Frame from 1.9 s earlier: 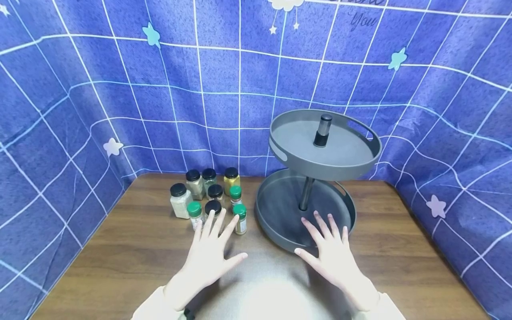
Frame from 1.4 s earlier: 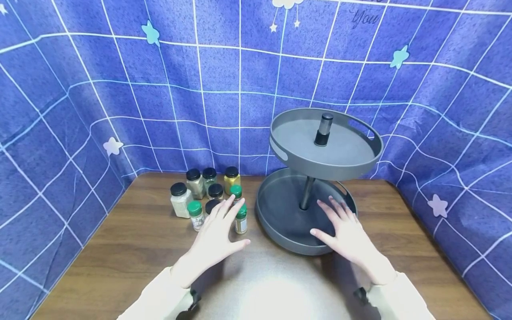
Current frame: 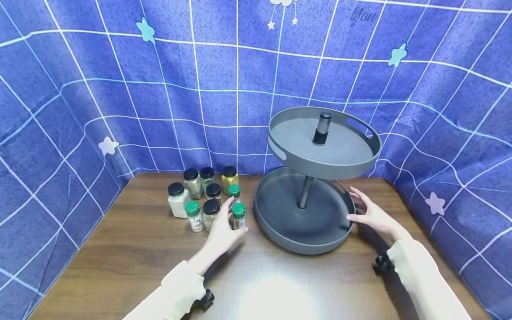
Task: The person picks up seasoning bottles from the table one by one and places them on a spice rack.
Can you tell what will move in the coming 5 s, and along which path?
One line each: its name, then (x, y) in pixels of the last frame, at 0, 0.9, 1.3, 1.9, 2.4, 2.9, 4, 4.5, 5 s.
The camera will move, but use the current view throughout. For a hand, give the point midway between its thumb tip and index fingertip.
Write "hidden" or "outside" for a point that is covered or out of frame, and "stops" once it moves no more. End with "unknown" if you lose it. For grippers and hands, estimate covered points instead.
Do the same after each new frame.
small green-capped spice bottle: (238, 217) (239, 216) (239, 218) (241, 216) (244, 205) (248, 192) (265, 174) (268, 176) (267, 178)
left hand: (235, 212) (234, 212) (235, 212) (238, 210) (241, 200) (246, 187) (262, 166) (263, 169) (263, 173)

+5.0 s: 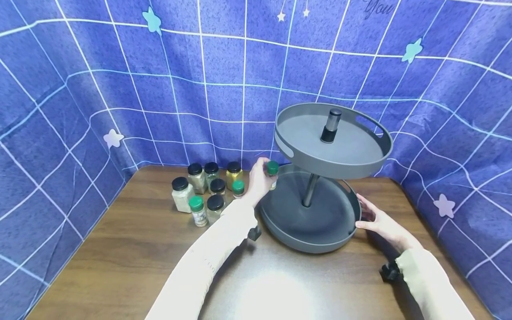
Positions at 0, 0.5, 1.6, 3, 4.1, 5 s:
left hand: (267, 169) (268, 171) (268, 170) (261, 173) (217, 188) (193, 201)

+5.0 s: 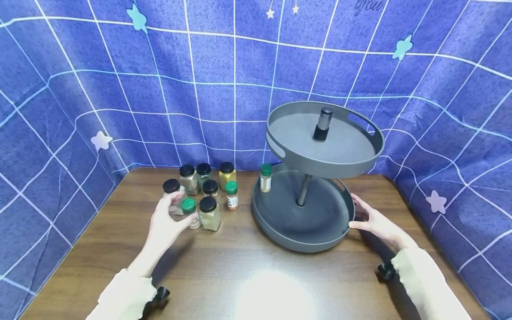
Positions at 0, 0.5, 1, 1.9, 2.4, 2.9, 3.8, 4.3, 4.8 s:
small green-capped spice bottle: (190, 213) (190, 213) (190, 214) (190, 213) (189, 213) (189, 209) (189, 188) (200, 177) (216, 169)
left hand: (185, 204) (181, 207) (186, 208) (185, 208) (184, 207) (183, 202) (185, 180) (195, 169) (211, 160)

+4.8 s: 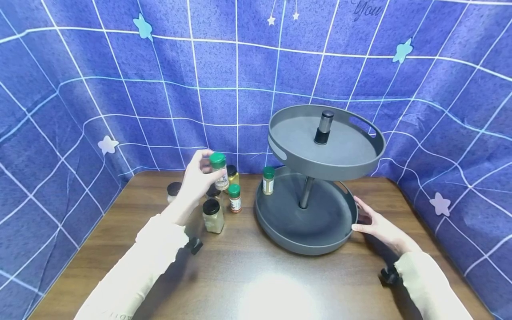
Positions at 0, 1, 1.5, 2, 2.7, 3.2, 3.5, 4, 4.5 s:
small green-capped spice bottle: (219, 172) (248, 169) (258, 176) (263, 184) (263, 189) stops
left hand: (214, 163) (244, 161) (255, 169) (260, 177) (259, 184) (260, 186) (259, 186) (259, 184) (260, 180)

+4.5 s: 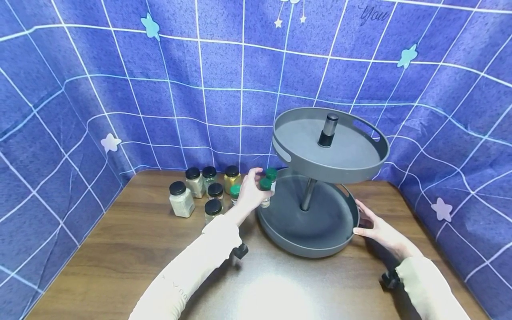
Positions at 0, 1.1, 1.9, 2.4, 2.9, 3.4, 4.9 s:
left hand: (262, 181) (259, 176) (228, 187) (211, 198) (207, 205) (207, 208) (211, 210)

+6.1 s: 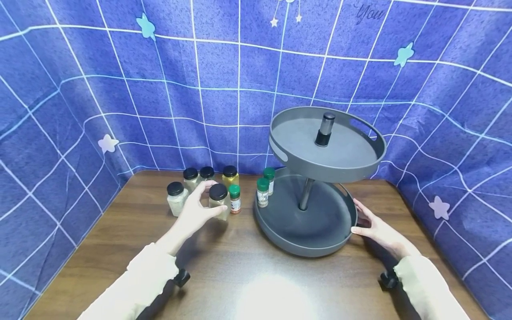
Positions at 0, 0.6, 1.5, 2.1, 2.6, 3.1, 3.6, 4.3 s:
black-lidded square jar of beige seasoning: (219, 202) (229, 193) (251, 187) (263, 187) (268, 194) (270, 201) (268, 204) (268, 206)
left hand: (216, 196) (227, 186) (250, 179) (261, 180) (267, 188) (269, 195) (268, 198) (267, 201)

